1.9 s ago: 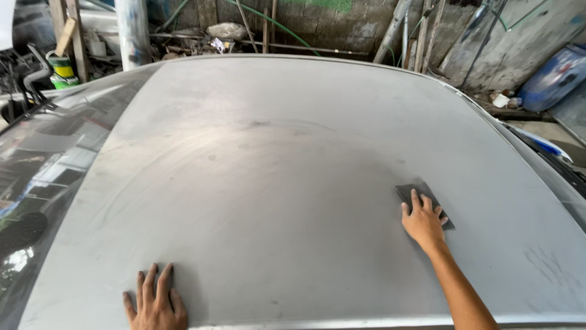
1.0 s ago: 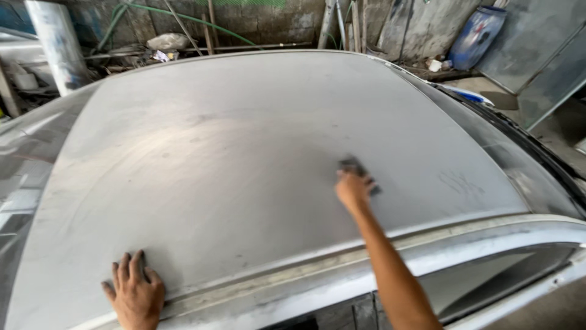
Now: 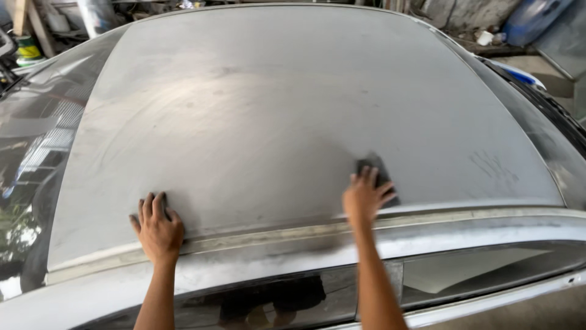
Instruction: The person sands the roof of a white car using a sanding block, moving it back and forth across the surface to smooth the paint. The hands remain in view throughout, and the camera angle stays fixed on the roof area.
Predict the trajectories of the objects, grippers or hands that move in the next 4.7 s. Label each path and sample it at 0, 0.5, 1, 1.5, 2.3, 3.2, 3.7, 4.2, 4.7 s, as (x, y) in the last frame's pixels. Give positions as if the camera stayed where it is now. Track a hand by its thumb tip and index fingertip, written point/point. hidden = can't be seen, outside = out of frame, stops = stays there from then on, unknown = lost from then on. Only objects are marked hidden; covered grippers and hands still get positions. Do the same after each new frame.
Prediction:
dark gray sandpaper pad: (376, 182) (369, 177) (352, 145) (353, 129) (241, 169) (340, 127) (292, 157) (281, 192) (281, 187)
left hand: (168, 211)/(161, 195) (163, 211)/(153, 193) (162, 210)/(151, 193) (162, 212)/(151, 195) (164, 215)/(151, 197) (161, 213)/(149, 196) (163, 209)/(150, 189) (299, 228)/(283, 195) (283, 205)/(278, 177)
right hand: (338, 177)/(349, 168) (332, 170)/(344, 162) (322, 145)/(332, 138) (331, 134)/(343, 130) (238, 174)/(241, 157) (317, 127)/(320, 123) (307, 141)/(305, 151) (300, 188)/(292, 184) (311, 195)/(297, 188)

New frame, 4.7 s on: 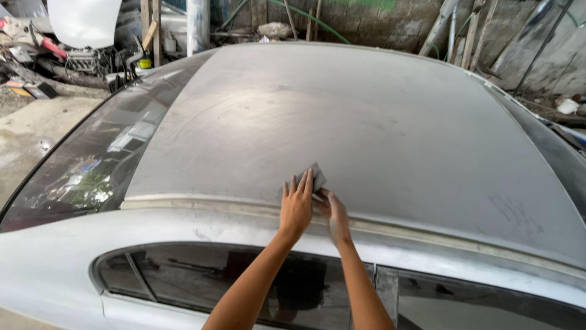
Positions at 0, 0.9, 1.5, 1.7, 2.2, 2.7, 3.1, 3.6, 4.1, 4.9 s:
dark gray sandpaper pad: (309, 182) (345, 199) (289, 153) (282, 144) (302, 138) (318, 135) (263, 114) (276, 114) (289, 107) (304, 176)
left hand: (308, 198)/(309, 171) (318, 198)/(326, 181) (305, 172)/(312, 155) (296, 158)/(296, 139) (312, 148)/(313, 130) (324, 143)/(326, 127) (312, 121)/(311, 107) (300, 119)/(297, 102) (314, 116)/(314, 98) (298, 190)/(310, 174)
right hand: (335, 195)/(324, 188) (381, 202)/(390, 194) (383, 203)/(393, 194) (384, 204)/(394, 196) (388, 208)/(397, 199) (388, 209)/(398, 198) (392, 214)/(401, 202) (392, 213)/(400, 203) (394, 214)/(402, 202) (373, 193)/(377, 180)

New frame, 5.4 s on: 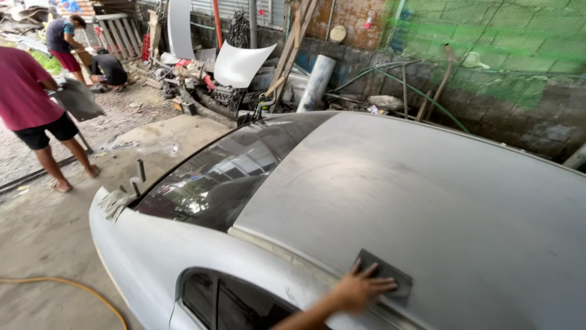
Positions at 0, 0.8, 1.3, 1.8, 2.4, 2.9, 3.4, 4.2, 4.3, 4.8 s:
dark gray sandpaper pad: (383, 277) (288, 226) (285, 222) (285, 222) (309, 230) (292, 221) (294, 220) (326, 240) (279, 214) (336, 263)
left hand: (372, 289)/(390, 278) (307, 255)/(311, 226) (306, 242)/(313, 224) (300, 237)/(308, 218) (317, 253)/(328, 234) (306, 235)/(313, 220) (308, 234)/(315, 217) (323, 251)/(338, 232) (296, 228)/(302, 209) (345, 287)/(347, 253)
right hand: (482, 323)/(493, 310) (390, 273)/(400, 256) (393, 269)/(399, 253) (403, 277)/(407, 262) (407, 284)/(409, 267) (405, 285)/(409, 267) (406, 282)/(421, 265) (404, 283)/(416, 269) stops

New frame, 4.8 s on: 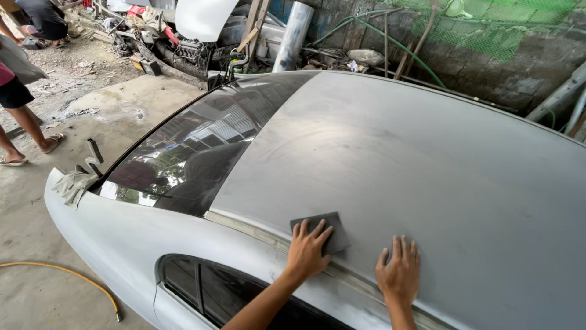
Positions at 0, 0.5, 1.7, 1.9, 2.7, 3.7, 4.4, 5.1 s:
dark gray sandpaper pad: (320, 234) (281, 213) (259, 195) (336, 241) (268, 193) (311, 201) (251, 182) (296, 217)
left hand: (329, 256)/(331, 224) (285, 222)/(284, 201) (276, 196)/(268, 181) (346, 247)/(341, 224) (288, 199)/(281, 183) (321, 213)/(318, 195) (276, 188)/(267, 173) (315, 231)/(307, 211)

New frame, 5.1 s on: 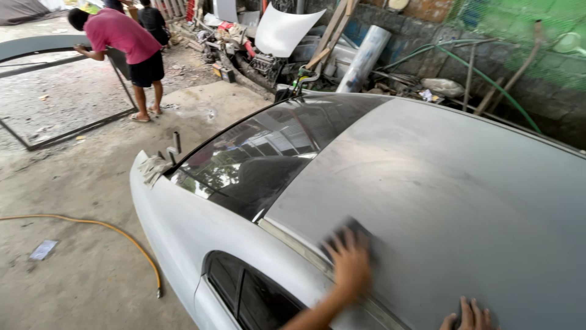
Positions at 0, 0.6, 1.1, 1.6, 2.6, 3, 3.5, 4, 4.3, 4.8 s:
dark gray sandpaper pad: (348, 244) (368, 266) (334, 237) (343, 234) (309, 217) (388, 295) (314, 220) (365, 257) (346, 243) (342, 248)
left hand: (367, 265)/(361, 241) (386, 278)/(381, 253) (353, 253)/(345, 230) (356, 252)/(354, 226) (332, 222)/(323, 203) (404, 321)/(407, 287) (333, 230)/(328, 209) (368, 272)/(370, 250) (362, 259)/(355, 235) (343, 250)/(341, 231)
right hand: (457, 299)/(467, 284) (453, 296)/(463, 284) (449, 311)/(458, 298) (443, 310)/(454, 294) (439, 302)/(450, 288) (440, 302)/(449, 287) (444, 312)/(453, 295) (455, 329)/(459, 308) outside/(462, 313) outside/(462, 313)

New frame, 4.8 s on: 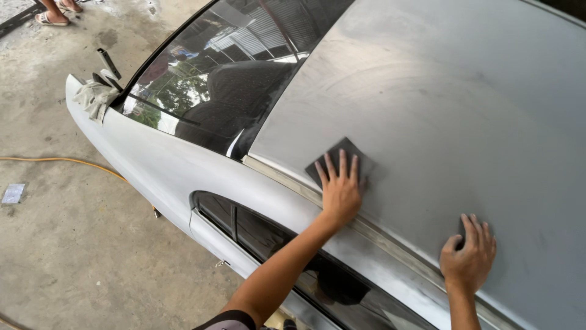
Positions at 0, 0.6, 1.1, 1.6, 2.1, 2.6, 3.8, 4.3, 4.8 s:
dark gray sandpaper pad: (339, 166) (331, 163) (365, 175) (401, 207) (347, 131) (330, 162) (454, 254) (431, 229) (477, 199)
left hand: (340, 168)/(336, 146) (344, 173)/(339, 149) (374, 189)/(372, 164) (418, 223)/(419, 193) (381, 149)/(377, 125) (362, 170)/(355, 144) (404, 227)/(412, 202) (390, 207)/(394, 191) (429, 189)/(437, 170)
right hand: (460, 236)/(465, 216) (457, 237)/(458, 222) (451, 232)/(457, 215) (447, 233)/(453, 216) (447, 225)/(457, 208) (442, 222)/(453, 207) (446, 265)/(442, 234) (427, 231)/(435, 211) (460, 203)/(474, 184)

